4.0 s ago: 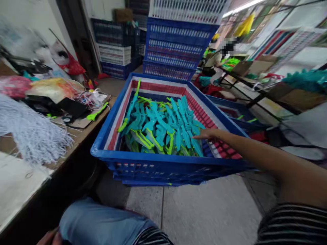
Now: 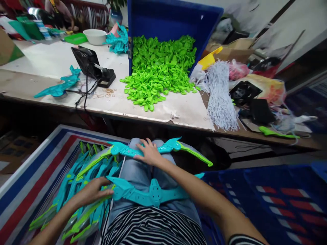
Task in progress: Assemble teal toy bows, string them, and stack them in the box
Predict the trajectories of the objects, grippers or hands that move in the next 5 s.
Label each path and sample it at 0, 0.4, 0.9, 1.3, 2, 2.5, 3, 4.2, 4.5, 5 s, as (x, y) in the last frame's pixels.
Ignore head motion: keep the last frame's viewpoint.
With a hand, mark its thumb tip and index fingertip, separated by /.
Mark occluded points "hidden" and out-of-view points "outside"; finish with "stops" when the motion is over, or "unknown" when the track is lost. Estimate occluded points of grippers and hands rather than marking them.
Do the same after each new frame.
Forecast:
teal toy bow with green limbs: (146, 152) (147, 150) (156, 150) (156, 150) (154, 152) (155, 150) (157, 150) (158, 154) (158, 153) (160, 151)
small green plastic cap: hidden hidden (166, 112) (160, 134) (155, 151) (156, 150) hidden hidden hidden hidden
small green plastic cap: hidden hidden hidden hidden hidden hidden (161, 105) (159, 154) (158, 156) hidden
right hand: (136, 153)/(136, 141) (146, 108)/(145, 109) (168, 110)/(166, 109) (161, 135)/(158, 132) (155, 152)/(154, 148) (157, 138)/(154, 135) (161, 106)/(158, 107) (159, 156)/(156, 153) (156, 157)/(158, 147) (176, 141)/(173, 139)

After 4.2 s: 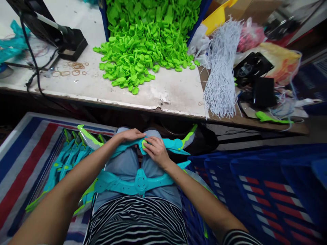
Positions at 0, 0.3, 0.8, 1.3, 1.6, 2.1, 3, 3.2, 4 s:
teal toy bow with green limbs: (141, 182) (141, 182) (141, 182) (141, 182) (141, 182) (143, 180) (142, 171) (142, 170) (141, 167)
small green plastic cap: hidden hidden hidden hidden hidden (156, 97) (142, 175) (140, 171) hidden
left hand: (149, 136)/(141, 142) (146, 145)/(140, 142) (143, 148)/(144, 142) (138, 149)/(149, 146) (140, 157)/(147, 150) (141, 176)/(144, 162) (145, 166)/(137, 169) (146, 163)/(138, 167) (146, 171)/(140, 167)
right hand: (144, 148)/(142, 144) (141, 148)/(144, 137) (162, 132)/(159, 129) (185, 104)/(182, 102) (134, 94)/(135, 91) (158, 92)/(158, 91) (144, 181)/(139, 175) (142, 177)/(137, 172) (139, 172)/(139, 158)

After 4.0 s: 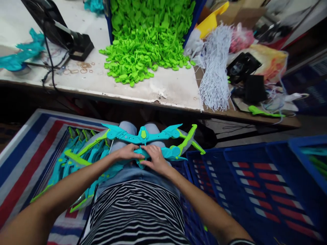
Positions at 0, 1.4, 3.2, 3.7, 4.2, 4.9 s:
teal toy bow with green limbs: (142, 155) (142, 165) (134, 159) (132, 160) (132, 160) (135, 160)
small green plastic cap: hidden (141, 146) (133, 158) (132, 158) (132, 158) (136, 158)
white string: hidden hidden hidden (204, 136) (200, 136) (192, 140)
left hand: (146, 157)/(141, 156) (144, 155)/(144, 158) (134, 147)/(131, 144) (187, 181)/(184, 183) (190, 176)/(189, 179) (202, 177)/(200, 182)
right hand: (140, 159)/(140, 147) (141, 147)/(139, 145) (209, 111)/(205, 111) (215, 175)/(215, 178) (212, 176)/(209, 176) (213, 176)/(211, 177)

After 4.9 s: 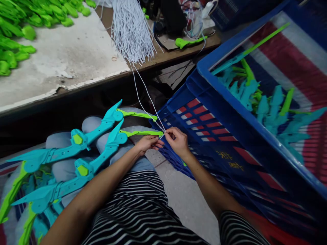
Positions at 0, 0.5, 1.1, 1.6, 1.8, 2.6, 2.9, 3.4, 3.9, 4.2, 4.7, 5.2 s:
white string: (143, 108) (141, 107) (142, 105) (142, 104) (143, 103) (143, 103) (150, 100) (128, 163) (71, 207) stops
white string: (149, 96) (146, 96) (145, 97) (144, 97) (147, 96) (146, 97) (151, 96) (151, 96) (147, 98) (142, 96) (143, 94) (143, 92)
left hand: (161, 137)/(162, 142) (162, 138)/(161, 142) (161, 137)/(161, 142) (162, 137)/(162, 141) (163, 138)/(162, 140) (163, 138)/(162, 141) (162, 137)/(160, 141) (94, 188)/(88, 203) (67, 195)/(69, 188) (116, 152)/(117, 145) (143, 130)/(144, 131) (153, 127)/(157, 126)
right hand: (166, 132)/(165, 134) (164, 133)/(162, 136) (165, 133)/(164, 136) (162, 136)/(161, 138) (161, 136)/(162, 137) (163, 136)/(162, 137) (165, 133)/(165, 134) (161, 135)/(164, 135) (163, 134)/(165, 135) (160, 120)/(162, 121) (159, 118)/(160, 119) (158, 118)/(156, 120)

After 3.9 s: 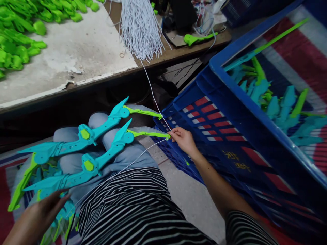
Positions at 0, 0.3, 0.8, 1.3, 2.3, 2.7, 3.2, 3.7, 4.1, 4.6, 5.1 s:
teal toy bow with green limbs: (86, 137) (86, 137) (86, 137) (86, 135) (82, 136) (78, 136) (86, 131) (85, 132) (85, 132) (66, 142) (59, 148)
small green plastic cap: (85, 134) (85, 134) (85, 134) (85, 133) (80, 134) (74, 135) hidden hidden hidden hidden hidden
white string: (153, 96) (149, 94) (150, 92) (150, 91) (106, 128) (93, 144) (71, 149) (67, 148) (68, 148) (63, 150) (65, 155)
left hand: (75, 187)/(76, 181) (123, 148)/(123, 142) (148, 128)/(149, 129) (158, 125)/(162, 124) (34, 142)/(37, 146) (13, 177)/(29, 171) outside outside outside outside outside
right hand: (169, 132)/(170, 133) (167, 118)/(168, 119) (165, 117)/(165, 117) (164, 116)/(162, 118) (154, 117)/(157, 103) (102, 125)/(94, 119) (59, 148)/(49, 149) (57, 148)/(55, 147) (58, 148)/(54, 147) (18, 159)/(14, 156) outside

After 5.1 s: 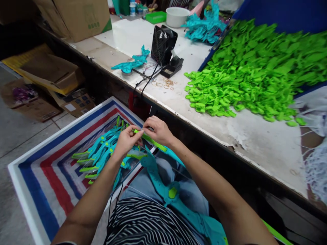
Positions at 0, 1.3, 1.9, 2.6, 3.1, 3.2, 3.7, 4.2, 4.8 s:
teal toy bow with green limbs: (187, 169) (204, 170) (201, 171) (196, 181) (189, 179) stops
teal toy bow with green limbs: (172, 194) (172, 194) (172, 194) (172, 194) (160, 190) (161, 190) (179, 204) (186, 208) (187, 210)
white string: (142, 195) hidden hidden hidden hidden hidden (178, 232) (167, 220) (168, 209)
white string: (179, 171) (227, 172) (228, 172) (147, 129) (141, 152) (141, 152) hidden hidden hidden
left hand: (144, 131)/(140, 131) (147, 122)/(144, 124) (148, 128)/(148, 128) (146, 132)/(148, 131) (129, 191)/(131, 190) (130, 190)/(129, 192) (153, 192)/(155, 198) (128, 162)/(125, 164) (130, 148)/(129, 150)
right hand: (143, 127)/(144, 131) (146, 123)/(140, 119) (148, 124)/(144, 127) (153, 129)/(148, 131) (129, 157)/(122, 151) (130, 158)/(123, 151) (132, 168)/(127, 153) (138, 165)/(133, 153) (137, 165)/(132, 152)

